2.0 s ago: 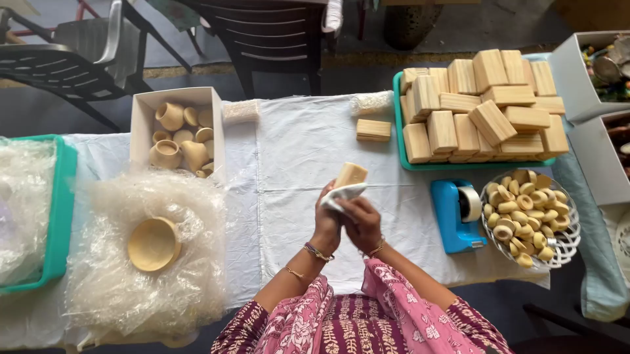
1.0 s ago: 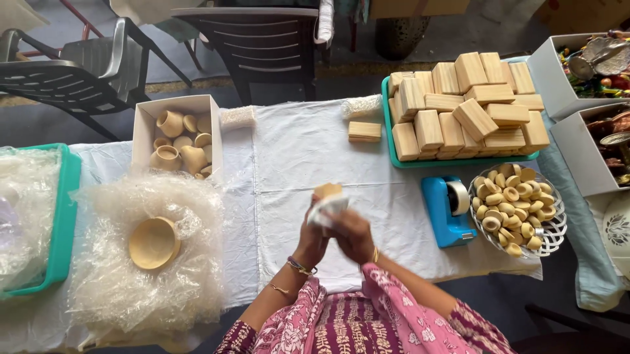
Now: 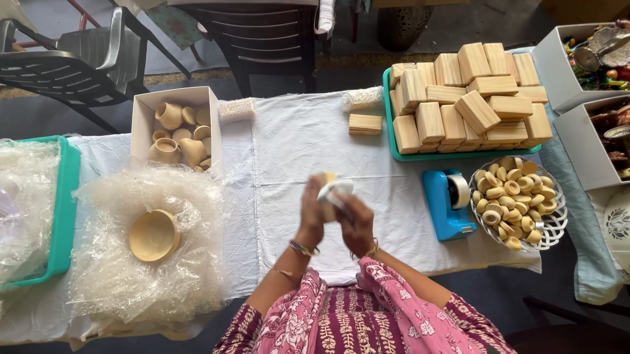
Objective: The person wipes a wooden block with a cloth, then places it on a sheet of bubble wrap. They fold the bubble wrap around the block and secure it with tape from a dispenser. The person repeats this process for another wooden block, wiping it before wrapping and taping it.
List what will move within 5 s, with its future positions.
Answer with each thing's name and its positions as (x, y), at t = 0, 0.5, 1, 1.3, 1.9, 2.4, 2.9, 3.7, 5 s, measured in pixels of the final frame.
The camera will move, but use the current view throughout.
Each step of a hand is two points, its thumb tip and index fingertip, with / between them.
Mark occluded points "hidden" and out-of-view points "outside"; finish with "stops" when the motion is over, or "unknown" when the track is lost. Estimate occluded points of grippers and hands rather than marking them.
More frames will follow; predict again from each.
wooden block box with swivel lid: (328, 196) (321, 188) (331, 186) (329, 190) (332, 212) (334, 205) (339, 203) (334, 190) (346, 208)
small white wiping cloth: (336, 192) (333, 202) (353, 191) (352, 201) (346, 191) (342, 190) (344, 202) (352, 198) (402, 159)
left hand: (310, 178)/(329, 178) (303, 178)/(317, 166) (318, 179)/(321, 165) (330, 185)/(326, 171) (315, 187)/(324, 171) (320, 187)/(335, 178) (331, 186)/(339, 179) (327, 171)/(337, 170) (338, 187)/(355, 182)
right hand: (341, 208)/(338, 194) (346, 221)/(336, 204) (342, 201)/(348, 181) (342, 209)/(347, 190) (345, 214)/(346, 195) (344, 209)/(339, 199) (353, 204)/(348, 194) (344, 219)/(338, 209) (396, 164)/(392, 157)

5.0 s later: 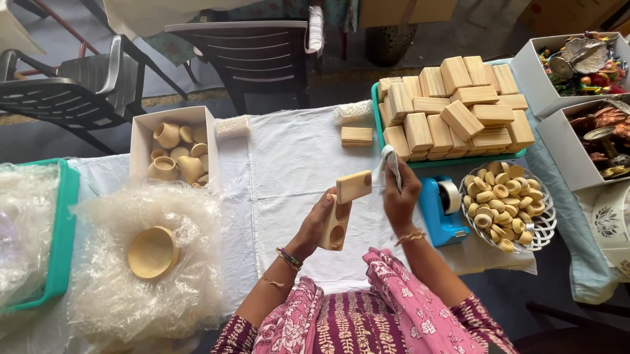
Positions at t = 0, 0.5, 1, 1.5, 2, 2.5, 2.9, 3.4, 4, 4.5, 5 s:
wooden block box with swivel lid: (339, 216) (321, 205) (310, 205) (311, 207) (323, 199) (329, 214) (314, 182) (321, 202) (319, 188) (307, 178) (318, 188)
small white wiping cloth: (390, 165) (349, 217) (305, 220) (313, 195) (326, 209) (333, 188) (334, 192) (327, 190) (318, 206) (318, 202) (316, 201)
left hand: (330, 196)/(346, 191) (305, 188)/(315, 177) (294, 191)/(318, 191) (299, 181)/(322, 176) (308, 183)/(330, 187) (314, 187)/(332, 188) (294, 177)/(318, 167) (307, 190)/(314, 173) (309, 186)/(316, 172) (306, 186)/(316, 177) (298, 189)/(323, 187)
right hand: (384, 170)/(380, 164) (342, 220)/(344, 210) (313, 235)/(310, 218) (313, 219)/(308, 206) (330, 220)/(325, 209) (334, 201)/(326, 189) (332, 210)/(333, 195) (334, 201)/(332, 188) (330, 214)/(326, 207) (320, 223)/(310, 211) (320, 218)/(312, 210)

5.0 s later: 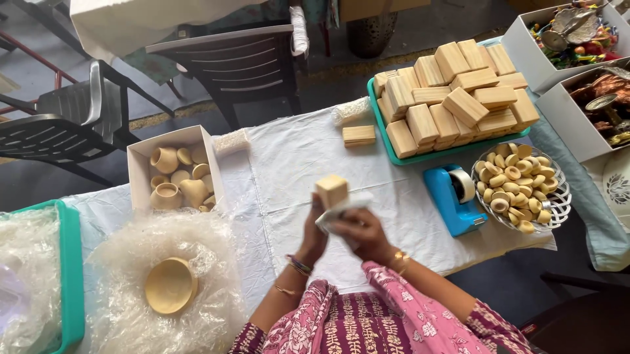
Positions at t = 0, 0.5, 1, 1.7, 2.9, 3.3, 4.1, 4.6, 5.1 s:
wooden block box with swivel lid: (333, 195) (343, 215) (342, 192) (335, 206) (341, 193) (334, 196) stops
small white wiping cloth: (340, 213) (344, 196) (402, 187) stops
small round wooden cup: hidden hidden hidden hidden hidden (372, 197) (346, 199) (337, 194) (337, 193)
left hand: (312, 198)/(336, 193) (327, 203)/(350, 210) (342, 194)/(344, 185) (340, 223)/(336, 219) (337, 214)/(328, 188) (337, 204)/(350, 201) (322, 198)/(321, 192) (320, 200)/(323, 198) (326, 206)/(319, 188)
right hand: (342, 228)/(333, 220) (344, 208)/(342, 193) (361, 208)/(370, 178) (342, 178)/(329, 180) (497, 162)/(494, 159) (383, 195)/(379, 182) (349, 198)/(351, 193) (338, 192)/(341, 190) (350, 201)/(350, 186)

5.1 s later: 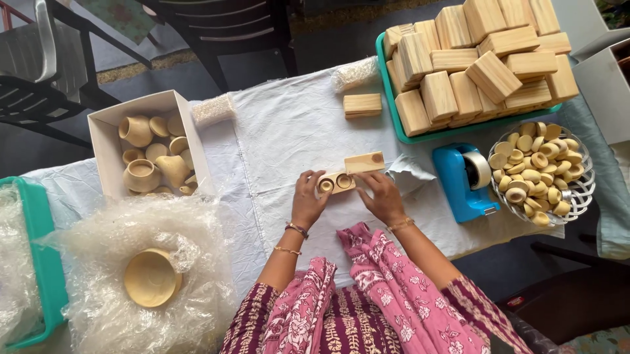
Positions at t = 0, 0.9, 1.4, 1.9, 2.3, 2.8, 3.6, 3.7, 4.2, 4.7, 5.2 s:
small white wiping cloth: (409, 171) (409, 171) (403, 179) (418, 179) (430, 180) stops
shallow wooden bowl: (153, 277) (153, 277) (153, 277) (153, 277) (153, 277) (164, 258) (124, 268) (119, 271) (199, 273) (178, 285) (158, 286)
clear bubble wrap sheet: hidden hidden hidden hidden hidden hidden hidden hidden (177, 231) (239, 141) (342, 160)
left hand: (330, 193)/(323, 173) (334, 200)/(325, 180) (334, 198)/(332, 179) (333, 195)/(338, 177) (308, 199)/(295, 170) (200, 258)/(139, 247) (160, 271)/(85, 261) (158, 264)/(74, 270) (218, 297)/(179, 260) (201, 296)/(157, 271) (174, 268)/(136, 259)
right hand: (357, 190)/(358, 173) (343, 212)/(353, 205) (401, 190)/(398, 171) (410, 203)/(411, 177) (337, 201)/(330, 181) (185, 235)/(184, 197) (190, 227)/(177, 194) (179, 274)/(154, 230) (186, 219)/(188, 230) (284, 136)/(272, 147) (367, 144)/(347, 154)

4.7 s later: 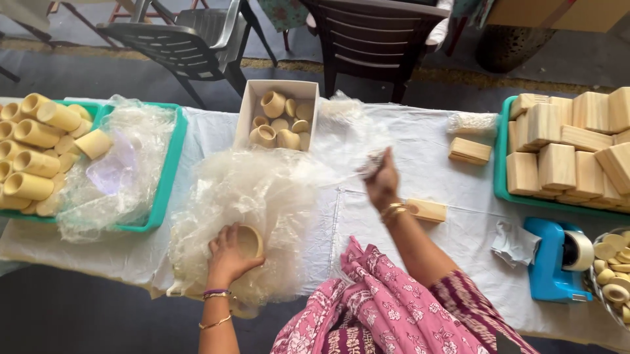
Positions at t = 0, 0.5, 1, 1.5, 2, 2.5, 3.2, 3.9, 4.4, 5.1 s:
wooden block box with swivel lid: (425, 210) (425, 210) (425, 211) (424, 212) (422, 206) (405, 230) (432, 236) (424, 255) (438, 200) (418, 206)
shallow wooden bowl: (243, 244) (236, 234) (228, 233) stops
clear bubble wrap sheet: (346, 140) (439, 187) (428, 213) (381, 165) (373, 190) (372, 198) (409, 186) (416, 191) stops
left hand: (262, 261)/(236, 223) (261, 223)/(237, 202) (409, 220)/(410, 182) (374, 181)/(372, 180) (382, 229)/(372, 209) (363, 224)/(370, 215) outside/(470, 353) (420, 213)/(426, 212) (428, 230)/(427, 203) (407, 215)/(416, 193)
right hand: (389, 149)/(375, 154) (474, 179)/(447, 182) (440, 232)/(431, 233) (417, 215)/(432, 181) (421, 227)/(418, 202) (419, 246)/(401, 222) (440, 251)/(435, 223) (434, 271)/(426, 244) (436, 216)/(438, 192) (411, 231)/(429, 192)

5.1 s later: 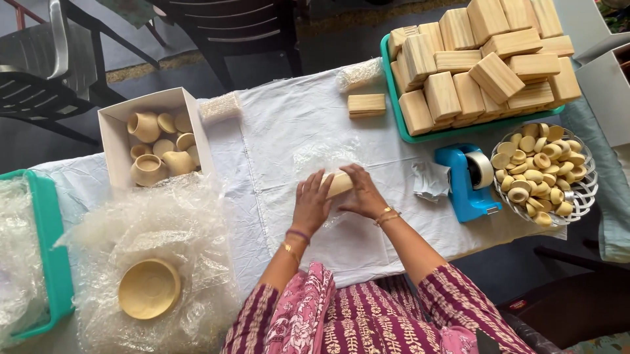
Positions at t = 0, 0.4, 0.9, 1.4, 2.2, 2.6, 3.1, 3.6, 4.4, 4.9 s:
clear bubble wrap sheet: (328, 172) (341, 175) (339, 174) (337, 171) (334, 166) (332, 169) (333, 164) (331, 165) (331, 165) (339, 172)
left hand: (329, 196)/(329, 173) (329, 191)/(337, 171) (335, 199)/(342, 174) (334, 213)/(328, 180) (342, 187)/(344, 175) (338, 177)/(330, 180) (336, 176)/(326, 177) (337, 200)/(335, 177) (337, 202)/(334, 179) (343, 198)/(335, 185)
right hand: (338, 210)/(340, 168) (369, 211)/(365, 205) (372, 206)/(370, 200) (362, 181)/(364, 182) (351, 178)/(357, 168) (352, 177)/(356, 176) (339, 195)/(336, 176) (340, 195)/(336, 178) (346, 200)/(337, 179) (493, 192)/(497, 192)

